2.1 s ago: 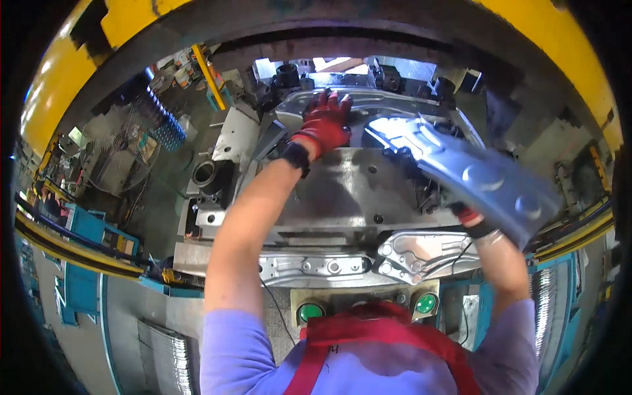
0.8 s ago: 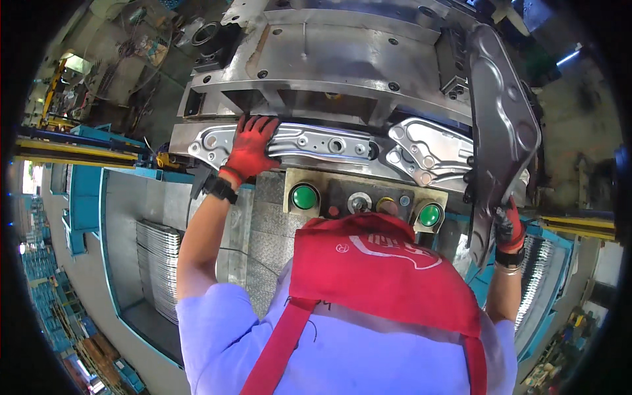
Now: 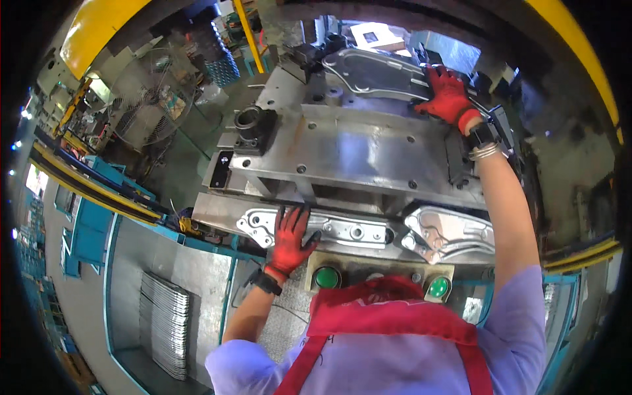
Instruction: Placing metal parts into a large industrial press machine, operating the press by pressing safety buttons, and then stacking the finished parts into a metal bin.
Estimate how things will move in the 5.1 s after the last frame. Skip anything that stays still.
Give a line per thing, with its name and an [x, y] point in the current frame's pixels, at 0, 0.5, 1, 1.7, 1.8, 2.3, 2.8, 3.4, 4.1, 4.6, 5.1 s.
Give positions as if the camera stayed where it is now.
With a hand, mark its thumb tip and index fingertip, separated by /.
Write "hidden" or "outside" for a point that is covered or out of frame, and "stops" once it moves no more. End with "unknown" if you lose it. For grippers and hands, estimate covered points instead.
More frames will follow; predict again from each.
stamped metal bracket: [397, 79] [386, 77] [389, 82] [389, 82] [389, 82] [389, 82] [389, 82] [389, 82] [389, 82] [415, 77] [409, 79]
stamped metal bracket: [456, 230] [456, 230] [456, 230] [456, 230] [456, 230] [456, 230] [456, 230] [461, 231] [525, 147] [456, 177] [498, 184]
left hand: [317, 239]/[307, 211] [312, 241]/[302, 220] [290, 257]/[271, 243] [329, 280]/[309, 270] [329, 281]/[309, 270] [328, 281]/[304, 268] [318, 283]/[307, 271] [304, 284]/[293, 274] [380, 118]/[382, 86] [413, 93]/[403, 62] [400, 93]/[399, 59]
right hand: [416, 108]/[428, 66] [414, 97]/[408, 63] [417, 115]/[416, 78] [445, 281]/[453, 272] [443, 282]/[452, 273] [438, 287]/[452, 276] [450, 287]/[455, 275] [471, 257]/[484, 220] [482, 135]/[469, 126] [462, 206]/[457, 197] [488, 222]/[479, 216]

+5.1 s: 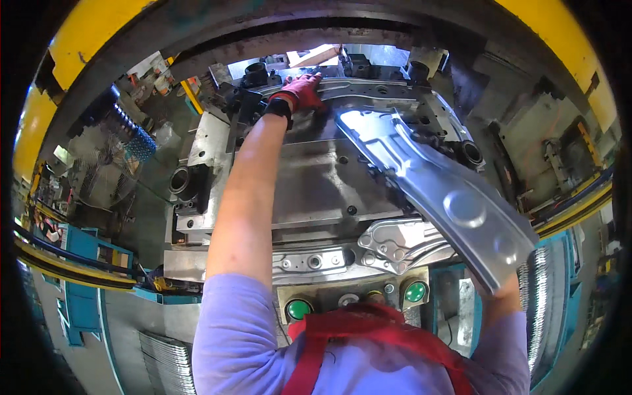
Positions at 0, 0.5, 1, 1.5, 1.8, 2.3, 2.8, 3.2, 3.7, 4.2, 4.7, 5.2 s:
stamped metal bracket: [341, 91] [337, 83] [283, 252] [277, 260] stops
stamped metal bracket: [444, 193] [402, 201] [473, 213] [463, 196] [381, 149] [320, 93] [317, 94] [328, 94] stops
stamped metal bracket: [407, 240] [407, 240] [407, 240] [407, 240] [407, 240] [407, 240] [407, 240] [407, 240] [407, 240] [407, 240] [407, 240] [423, 241]
left hand: [333, 108]/[327, 71] [329, 105]/[320, 66] [272, 272]/[257, 227] [270, 279]/[261, 243] [276, 273]/[256, 244] [271, 274]/[254, 256] [269, 280]/[252, 264] [269, 304]/[252, 297] [305, 308]/[287, 302] [301, 309]/[285, 300] stops
right hand: [445, 228]/[435, 224] [414, 228]/[407, 219] [478, 279]/[466, 267] [465, 269]/[469, 236] [431, 207]/[443, 150] [352, 109]/[348, 68] [352, 107]/[343, 73] [383, 164]/[375, 129] [426, 280]/[435, 267] [423, 289]/[434, 271] [420, 292]/[428, 279] [441, 247]/[438, 210]

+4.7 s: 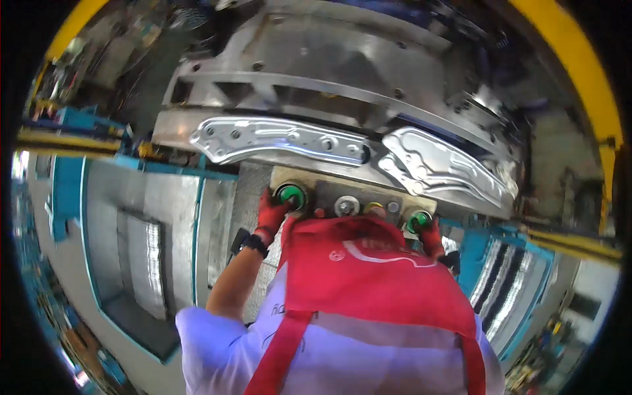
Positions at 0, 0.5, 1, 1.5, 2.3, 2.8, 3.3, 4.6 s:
stamped metal bracket: outside outside outside outside [353, 3] [266, 137] [282, 137] [282, 137]
stamped metal bracket: [449, 163] [447, 163] [485, 125] [508, 96] [475, 157] [458, 173] [443, 162] [443, 162]
thin metal rod tool: [306, 34] [306, 34] [306, 34] [306, 34] [306, 34] [306, 34] [306, 34] outside
left hand: [287, 202]/[277, 190] [286, 201]/[275, 188] [264, 167]/[254, 138] [383, 3]/outside [327, 27]/outside [253, 160]/[250, 112] [270, 151]/[269, 115] outside
right hand: [415, 225]/[425, 216] [454, 188]/[465, 149] [479, 169]/[469, 145] [469, 57]/[456, 50] [461, 225]/[456, 197] [451, 236]/[465, 200] [453, 194]/[467, 155] [442, 192]/[454, 156]

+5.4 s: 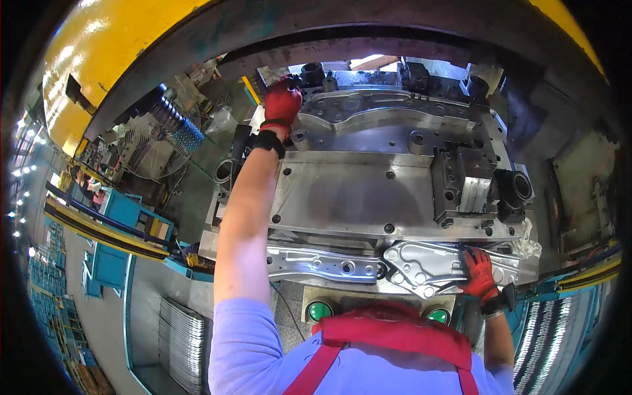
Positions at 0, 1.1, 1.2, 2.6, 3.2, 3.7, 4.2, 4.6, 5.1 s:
stamped metal bracket: [446, 265] [446, 265] [446, 265] [436, 239] [366, 101] [370, 95] [366, 97] stops
left hand: [294, 86]/[295, 76] [302, 87]/[296, 88] [302, 85]/[296, 86] [302, 230]/[291, 211] [291, 274]/[282, 257] [296, 277]/[287, 263] [296, 280]/[287, 266] [290, 276]/[282, 263] [287, 279]/[278, 266]
right hand: [458, 286]/[466, 252] [457, 287]/[465, 252] [457, 287]/[465, 252] [465, 292]/[493, 236] [398, 128]/[393, 77] [405, 113]/[390, 80] [405, 112]/[387, 82] [403, 114]/[380, 86] [403, 115]/[383, 87]

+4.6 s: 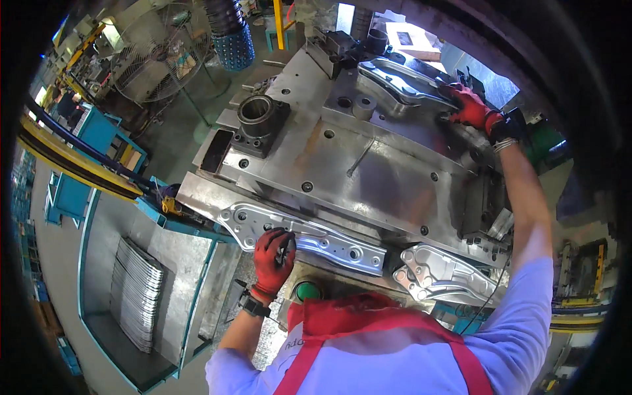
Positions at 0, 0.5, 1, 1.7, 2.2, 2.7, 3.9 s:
stamped metal bracket: [415, 86] [410, 87] [414, 86] [409, 90] [424, 95] [447, 113] [447, 113]
left hand: [291, 252]/[288, 236] [286, 254]/[281, 238] [292, 249]/[289, 232] [289, 252]/[285, 238] [276, 260]/[269, 244] [292, 283]/[283, 268] [296, 284]/[291, 269]
right hand: [450, 120]/[440, 84] [448, 120]/[440, 85] [447, 121]/[440, 83] [447, 122]/[445, 84] [439, 130]/[449, 91] [421, 314]/[430, 308] [417, 320]/[426, 310]

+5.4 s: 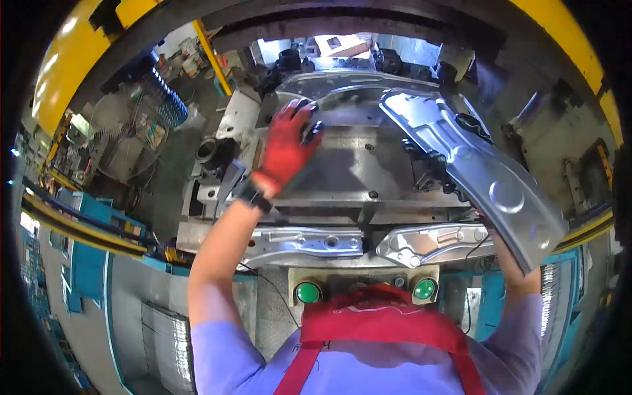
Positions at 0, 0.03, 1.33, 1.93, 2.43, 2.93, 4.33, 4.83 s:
stamped metal bracket: [354, 84] [354, 84] [305, 217] [296, 235] stops
stamped metal bracket: [474, 173] [495, 174] [483, 230] [418, 123] [359, 80] [353, 82] [373, 81] [373, 81]
left hand: [317, 131]/[314, 103] [328, 123]/[324, 94] [275, 242]/[263, 189] [287, 253]/[281, 216] [286, 250]/[273, 224] [284, 255]/[272, 234] [312, 292]/[300, 280] [309, 292]/[300, 281]
right hand: [449, 136]/[429, 132] [449, 133]/[431, 128] [492, 285]/[465, 254] [451, 176]/[465, 123] [386, 98]/[384, 58] [383, 96]/[375, 64] [428, 294]/[438, 285] [426, 295]/[436, 284]

